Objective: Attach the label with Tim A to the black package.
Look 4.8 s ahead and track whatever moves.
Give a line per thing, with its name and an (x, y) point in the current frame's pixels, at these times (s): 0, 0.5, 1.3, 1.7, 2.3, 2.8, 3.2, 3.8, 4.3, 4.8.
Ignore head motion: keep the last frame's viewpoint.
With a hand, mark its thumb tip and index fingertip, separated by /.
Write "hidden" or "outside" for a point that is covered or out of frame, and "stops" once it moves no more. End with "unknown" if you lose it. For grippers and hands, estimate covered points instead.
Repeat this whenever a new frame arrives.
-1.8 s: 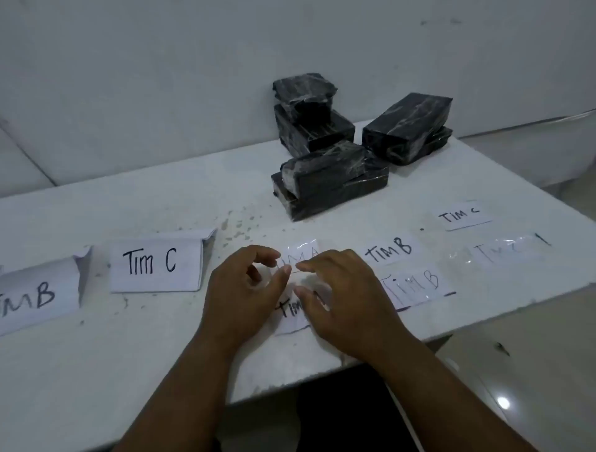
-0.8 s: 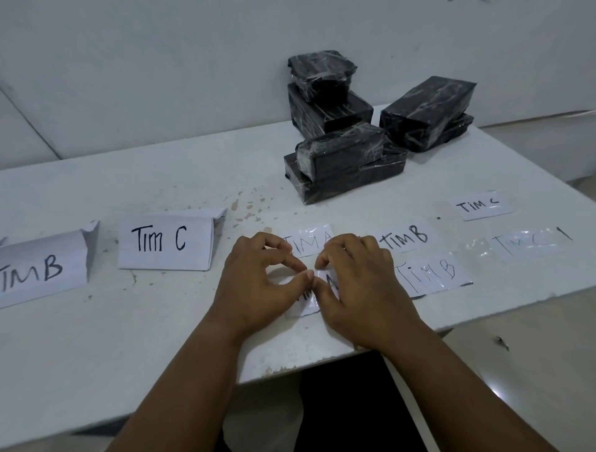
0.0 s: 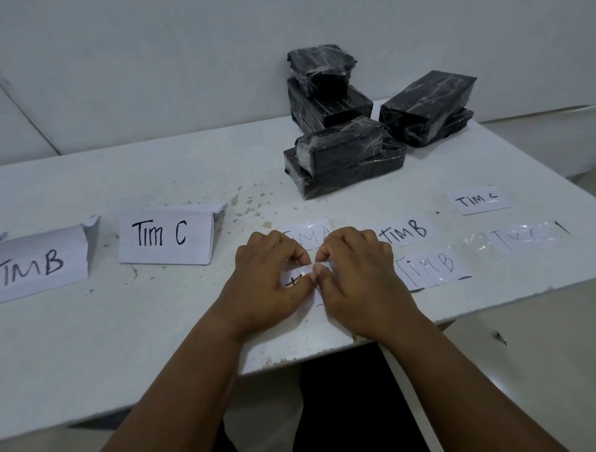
Tim A label in bold marker: (307, 281) (309, 286) (317, 284) (243, 231) (293, 172) (332, 139) (357, 97) (391, 77) (302, 182) (274, 250)
small black wrapped box: (340, 145) (340, 145) (340, 145) (340, 145) (340, 145) (340, 145) (340, 145) (352, 129) (283, 244) (278, 296)
left hand: (315, 271)/(308, 265) (312, 270)/(313, 270) (316, 259)/(318, 266) (225, 212)/(223, 219) (275, 147)/(275, 148) (298, 129)/(284, 104) (291, 135)/(287, 111) (351, 155)/(332, 122) (293, 290)/(260, 230) (278, 344)/(236, 258)
right hand: (321, 268)/(321, 262) (327, 266)/(325, 267) (324, 254)/(345, 260) (342, 233)/(345, 252) (341, 161)/(333, 152) (381, 122)/(373, 112) (413, 81)/(412, 70) (432, 75)/(446, 57) (344, 179)/(357, 157) (306, 241)/(322, 217)

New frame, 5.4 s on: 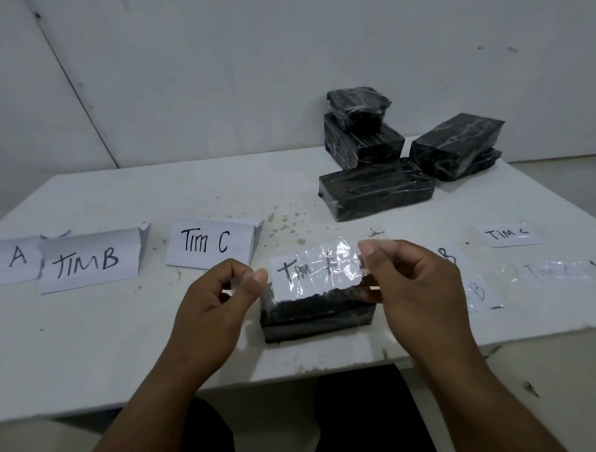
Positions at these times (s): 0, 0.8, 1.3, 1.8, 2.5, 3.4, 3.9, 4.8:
Tim A label in bold marker: (315, 273) (315, 289) (314, 292) stops
left hand: (269, 267)/(259, 295) (257, 279)/(246, 312) (257, 280)/(254, 313) (255, 281)/(248, 315) (261, 290)/(258, 313) (267, 295)/(249, 302) (270, 289)/(260, 301) (267, 289)/(269, 284)
right hand: (368, 245)/(360, 250) (367, 263)/(362, 270) (367, 270)/(362, 272) (367, 273)/(363, 269) (366, 275)/(363, 273) (360, 275)/(408, 270) (365, 280)/(357, 289) (334, 293)/(344, 261)

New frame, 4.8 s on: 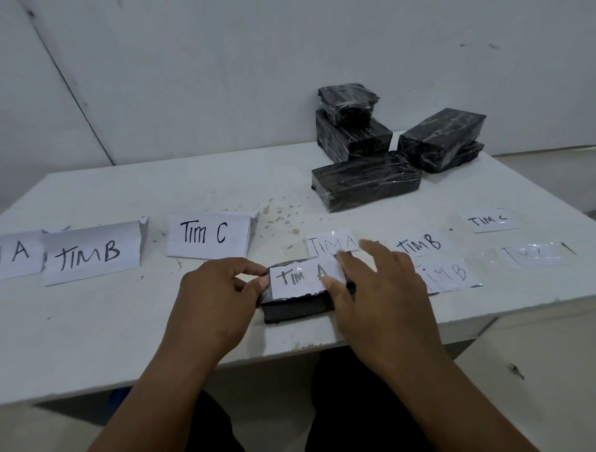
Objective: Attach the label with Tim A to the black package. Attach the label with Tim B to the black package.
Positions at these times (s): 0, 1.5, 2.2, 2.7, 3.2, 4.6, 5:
TIM A label in thin pen: (332, 244) (332, 244) (329, 242) (333, 224) (372, 167) (393, 142) (367, 137)
long black wrapped box: (366, 181) (366, 181) (366, 181) (366, 181) (366, 181) (369, 169) (332, 176)
left hand: (265, 273)/(266, 268) (290, 225)/(295, 222) (321, 222)/(322, 207) (327, 204)/(327, 209) (327, 169)/(313, 161) (349, 189)/(331, 160) (296, 216)/(281, 149)
right hand: (327, 273)/(336, 245) (344, 226)/(342, 209) (335, 223)/(338, 225) (334, 202)/(343, 206) (390, 141)/(398, 149) (433, 130)/(428, 135) (411, 113)/(409, 118)

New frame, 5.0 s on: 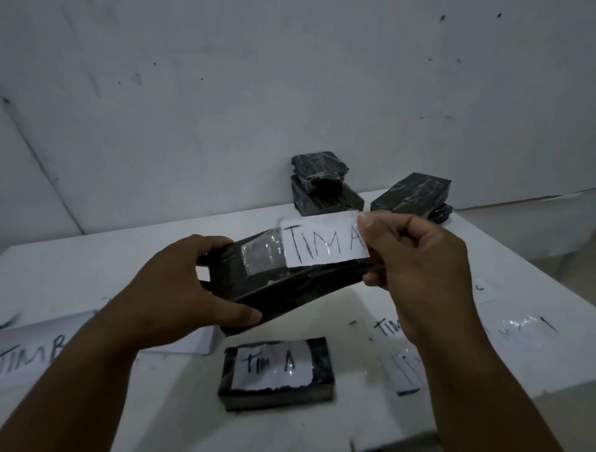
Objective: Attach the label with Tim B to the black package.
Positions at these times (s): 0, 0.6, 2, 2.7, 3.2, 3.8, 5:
TIM A label in thin pen: (325, 240) (272, 317) (281, 319) (275, 333) (276, 338) (276, 338) (268, 344)
long black wrapped box: (293, 275) (261, 360) (264, 367) stops
left hand: (254, 325)/(242, 244) (198, 420)/(209, 319) (214, 310)/(214, 327) (213, 326)/(200, 339) (215, 333)/(199, 353) (216, 331)/(202, 349) (239, 408)/(215, 309)
right hand: (366, 218)/(366, 220) (305, 285)/(312, 286) (324, 300)/(325, 308) (317, 313)/(317, 324) (316, 322)/(314, 331) (314, 325)/(316, 331) (268, 385)/(311, 308)

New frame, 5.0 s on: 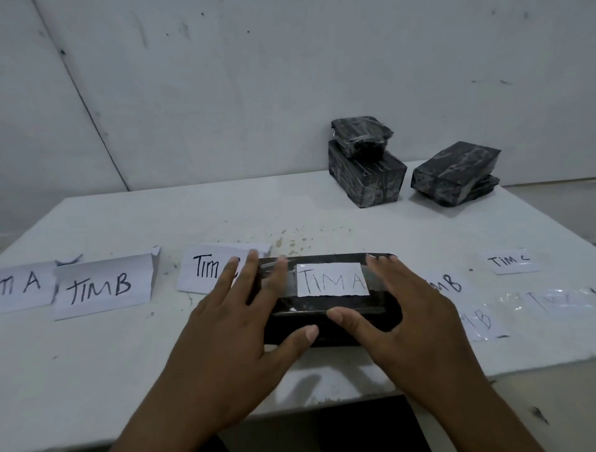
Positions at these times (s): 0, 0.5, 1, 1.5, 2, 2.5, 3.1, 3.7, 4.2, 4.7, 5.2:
Tim A label in bold marker: hidden hidden (324, 307) (421, 220) (338, 261) (328, 261) stops
TIM A label in thin pen: (332, 280) (331, 279) (233, 237) (269, 273) hidden hidden hidden hidden hidden hidden hidden
Tim B label in thin pen: (479, 322) (479, 322) (479, 322) (479, 322) (479, 322) (479, 322) (479, 322) (561, 291) (579, 300) outside outside
small black wrapped box: hidden hidden (323, 318) (410, 225) (336, 274) (331, 276) (348, 262) stops
long black wrapped box: (326, 300) (330, 300) (233, 253) (268, 289) (313, 308) (321, 309) (333, 303) stops
left hand: (314, 325)/(280, 246) (303, 351)/(274, 244) (211, 323)/(177, 231) (240, 365)/(214, 261) (313, 344)/(278, 250) (319, 335)/(287, 239) (465, 333)/(469, 321) (461, 339)/(469, 306) (464, 316)/(471, 302) (469, 225)/(462, 226) (425, 166)/(407, 153)
right hand: (335, 312)/(365, 255) (338, 321)/(384, 256) (330, 342)/(336, 270) (406, 250)/(439, 209) (348, 291)/(349, 229) (345, 291)/(351, 226) (469, 300)/(453, 282) (461, 308)/(462, 305) (471, 303)/(478, 309) (530, 237)/(521, 254) (509, 177)/(503, 186)

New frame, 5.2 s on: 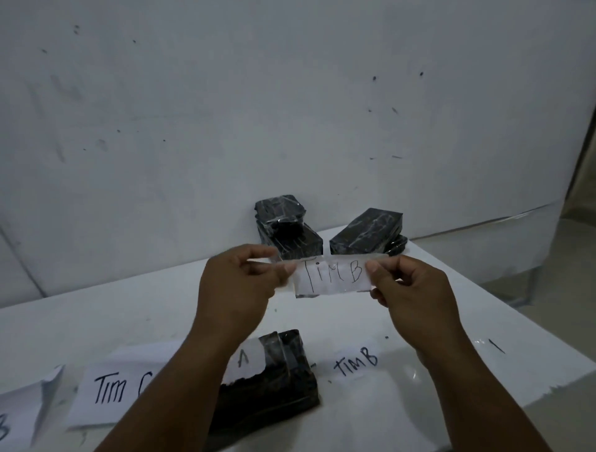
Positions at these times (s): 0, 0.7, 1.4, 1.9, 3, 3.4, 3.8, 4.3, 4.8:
Tim B label in thin pen: (333, 275) (325, 212) (333, 214) (335, 214) (411, 340) (421, 342) (429, 370) (431, 396) (427, 407)
rounded black wrapped package: (279, 215) (279, 215) (278, 213) (281, 207) (419, 410) stops
left hand: (294, 262)/(280, 250) (287, 210)/(264, 227) (257, 206)/(262, 229) (274, 219)/(269, 220) (355, 359)/(346, 363) (352, 375)/(334, 329) (346, 341)/(357, 362) (358, 365)/(364, 395) (359, 381)/(351, 412)
right hand: (371, 260)/(368, 268) (359, 226)/(356, 227) (371, 232)/(366, 233) (369, 230)/(364, 229) (436, 321)/(430, 324) (444, 323)/(439, 331) (453, 336)/(450, 358) (452, 353)/(460, 385) (439, 367)/(455, 390)

